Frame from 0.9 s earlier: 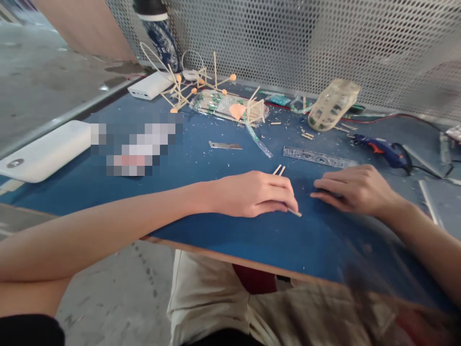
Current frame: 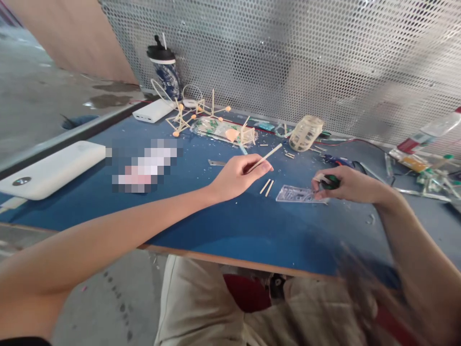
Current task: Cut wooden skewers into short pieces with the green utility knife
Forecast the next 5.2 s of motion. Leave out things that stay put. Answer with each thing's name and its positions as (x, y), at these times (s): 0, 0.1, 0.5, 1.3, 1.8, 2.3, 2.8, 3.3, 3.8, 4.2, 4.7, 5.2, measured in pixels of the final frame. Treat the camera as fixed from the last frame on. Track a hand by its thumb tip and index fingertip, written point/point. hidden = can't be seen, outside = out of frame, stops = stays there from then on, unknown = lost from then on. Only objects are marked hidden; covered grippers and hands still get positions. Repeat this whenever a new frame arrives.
green utility knife: (331, 181) (340, 181) (314, 206) (311, 202) (365, 183) (301, 211) (299, 211) (308, 213) (325, 206) (320, 207) (311, 214) (307, 205)
clear plastic ruler: (302, 195) (344, 208) (329, 200) (293, 214) (310, 217) (311, 227) stops
long wooden skewer: (264, 159) (260, 160) (270, 175) (283, 203) (325, 175) (282, 207) (280, 207) (284, 208) (293, 215) (290, 215) (286, 226) (289, 211)
left hand: (271, 167)/(269, 175) (274, 166)/(273, 178) (291, 206)/(280, 208) (286, 213)/(272, 211) (280, 220)/(286, 203) (279, 215)/(277, 211) (280, 216)/(277, 211) (277, 211)/(275, 213) (279, 216)/(271, 221) (271, 215)/(273, 210) (271, 248)/(272, 243) (270, 222)/(272, 208)
right hand: (321, 199)/(324, 194) (331, 201)/(331, 192) (320, 199)/(325, 189) (288, 210)/(282, 204) (327, 181)/(327, 174) (294, 209)/(285, 210) (291, 210)/(284, 212) (302, 215)/(291, 215) (315, 220)/(327, 226) (310, 221)/(322, 226) (302, 226)/(305, 224) (296, 215)/(298, 215)

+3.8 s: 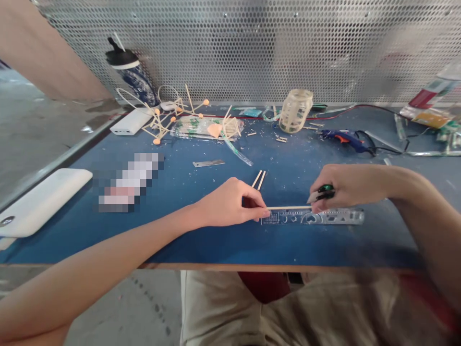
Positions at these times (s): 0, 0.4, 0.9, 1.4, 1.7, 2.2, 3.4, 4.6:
green utility knife: (324, 191) (319, 193) (309, 202) (304, 193) (302, 194) (302, 195) (308, 164) (299, 170)
long wooden skewer: (288, 208) (285, 207) (282, 220) (284, 203) (283, 205) (283, 204) (292, 202) (292, 204)
left hand: (271, 212)/(265, 217) (262, 212)/(265, 205) (264, 250)/(267, 243) (263, 219)/(266, 203) (265, 220)/(267, 205) (265, 221)/(267, 206) (284, 233)/(286, 177) (278, 224)/(284, 213)
right hand: (314, 209)/(328, 213) (309, 210)/(324, 212) (300, 217)/(305, 214) (293, 206)/(296, 204) (292, 206)/(294, 205) (291, 207)/(294, 205) (301, 171)/(290, 167) (292, 165)/(300, 175)

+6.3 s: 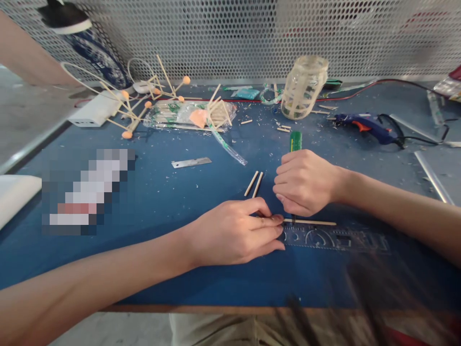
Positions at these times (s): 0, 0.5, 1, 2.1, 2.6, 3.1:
left hand: (279, 247)/(281, 234) (279, 248)/(279, 235) (279, 248)/(282, 236) (275, 249)/(282, 236) (280, 253)/(287, 198) (279, 252)/(286, 202)
right hand: (278, 196)/(291, 197) (282, 190)/(298, 192) (280, 193)/(296, 192) (282, 191)/(299, 192) (284, 190)/(297, 192) (283, 191)/(301, 193)

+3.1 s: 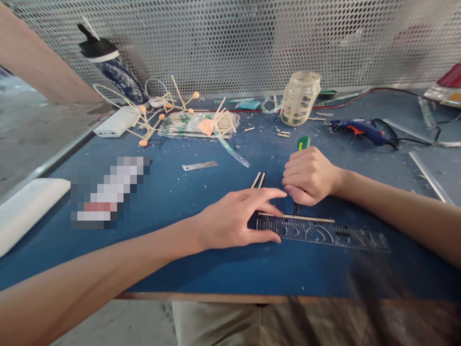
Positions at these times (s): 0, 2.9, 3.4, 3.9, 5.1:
left hand: (282, 244)/(287, 198) (282, 241)/(289, 229) stops

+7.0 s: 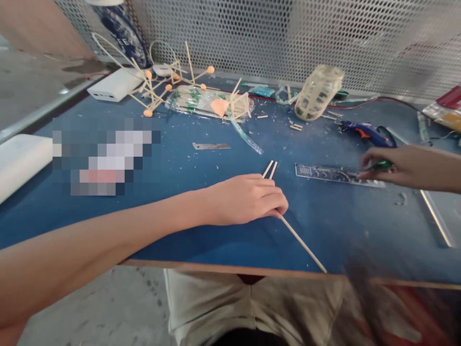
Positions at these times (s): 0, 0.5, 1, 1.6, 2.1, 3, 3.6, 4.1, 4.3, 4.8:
green utility knife: (380, 166) (350, 190) (308, 224) (320, 212) (321, 203) (319, 197) (318, 192) (318, 194) (319, 196) (321, 192)
long wooden skewer: (295, 234) (274, 240) stops
left hand: (282, 216)/(276, 218) (270, 221)/(272, 233) (272, 227)/(270, 233) (271, 226)/(269, 231) (270, 227)/(260, 234) (275, 231)/(267, 237) stops
right hand: (360, 175)/(363, 168) (316, 236)/(291, 240) (301, 231)/(291, 234) (304, 231)/(290, 230) (295, 229)/(288, 231) stops

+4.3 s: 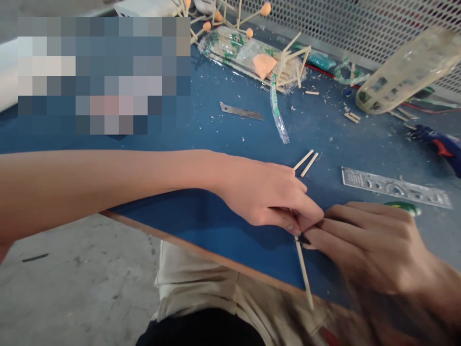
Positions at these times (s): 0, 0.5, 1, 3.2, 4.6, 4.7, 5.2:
green utility knife: (385, 212) (383, 208) hidden (388, 217) (394, 219) (393, 214) (392, 213)

